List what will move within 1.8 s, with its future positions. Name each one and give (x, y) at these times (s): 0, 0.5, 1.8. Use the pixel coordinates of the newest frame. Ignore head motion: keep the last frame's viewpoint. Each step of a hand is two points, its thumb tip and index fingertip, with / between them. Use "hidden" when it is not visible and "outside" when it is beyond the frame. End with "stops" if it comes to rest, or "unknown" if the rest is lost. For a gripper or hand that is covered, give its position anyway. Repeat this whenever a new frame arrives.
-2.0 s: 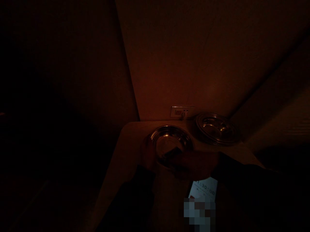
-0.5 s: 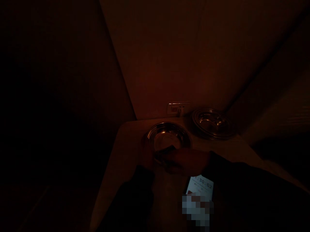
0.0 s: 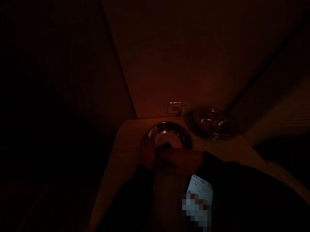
dark wiping cloth: (163, 153) (172, 154) (168, 155)
right hand: (163, 172)/(158, 162) (179, 173)/(173, 168) (174, 173)/(163, 161)

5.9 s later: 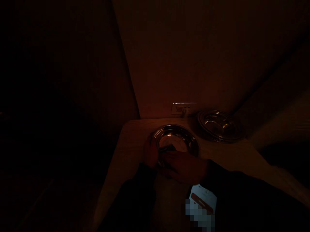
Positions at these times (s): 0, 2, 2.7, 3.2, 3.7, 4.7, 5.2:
dark wiping cloth: (166, 154) (174, 160) (174, 156) (166, 147) (176, 151) (162, 152) (168, 164)
right hand: (161, 171)/(160, 162) (181, 179)/(171, 169) (176, 173)/(171, 164) (163, 160)/(160, 155) (180, 160)/(173, 155) (159, 151)/(156, 154) (174, 176)/(165, 168)

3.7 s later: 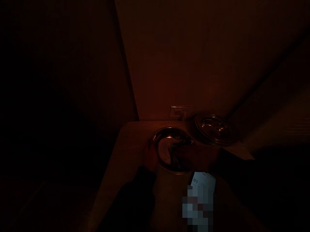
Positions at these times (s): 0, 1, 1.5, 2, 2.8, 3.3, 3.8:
dark wiping cloth: (175, 153) (160, 154) (167, 166) (174, 166) (174, 161) (171, 160) (167, 159)
right hand: (179, 163)/(171, 157) (158, 154)/(155, 156) (173, 178)/(164, 171) (180, 179)/(169, 172) (179, 173)/(172, 164) unknown

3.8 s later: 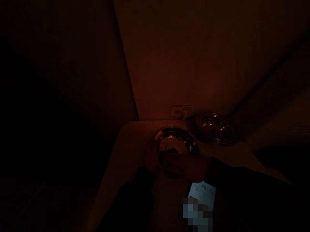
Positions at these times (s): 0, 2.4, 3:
dark wiping cloth: (167, 159) (164, 164) (176, 161)
left hand: (154, 139)/(159, 138) (152, 138)/(152, 133) (151, 136)/(154, 133)
right hand: (166, 169)/(159, 164) (169, 173)/(161, 162) (180, 174)/(171, 163)

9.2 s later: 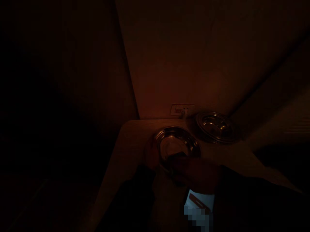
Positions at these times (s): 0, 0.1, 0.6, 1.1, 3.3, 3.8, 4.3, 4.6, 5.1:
round steel plate: (177, 149) (177, 149) (176, 150) (176, 150) (174, 143) (174, 144) (173, 145) stops
dark wiping cloth: (175, 162) (169, 160) (175, 146) (172, 158) (171, 158) (176, 160) (170, 162) (185, 145) (166, 129)
left hand: (156, 137)/(159, 133) (156, 137)/(160, 134) (156, 137)/(159, 133) (155, 138)/(159, 134) (157, 137)/(150, 132) (154, 137)/(154, 131) (154, 136)/(154, 131) (156, 137)/(156, 131) (155, 137)/(157, 131)
right hand: (173, 177)/(169, 169) (166, 172)/(163, 166) (176, 152)/(172, 143) (173, 168)/(165, 166) (173, 167)/(170, 159) (178, 170)/(172, 159) (173, 172)/(171, 163) (192, 151)/(187, 144) (169, 133)/(165, 123)

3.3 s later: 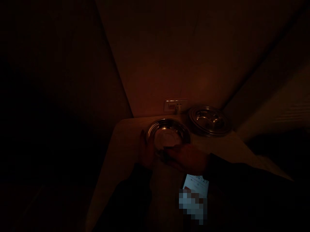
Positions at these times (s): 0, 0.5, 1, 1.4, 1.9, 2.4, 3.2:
dark wiping cloth: (166, 154) (171, 156) (165, 158) (179, 140) (160, 125) (152, 139) (176, 145)
left hand: (151, 134)/(144, 130) (148, 134)/(147, 128) (148, 134)/(148, 128) (150, 134)/(150, 128) (149, 134)/(151, 128) (143, 133)/(149, 130) (145, 134)/(150, 132)
right hand: (168, 163)/(165, 155) (173, 165)/(167, 155) (168, 168)/(166, 159) (186, 146)/(181, 139) (163, 129)/(159, 120) (155, 144)/(147, 137) (182, 151)/(177, 152)

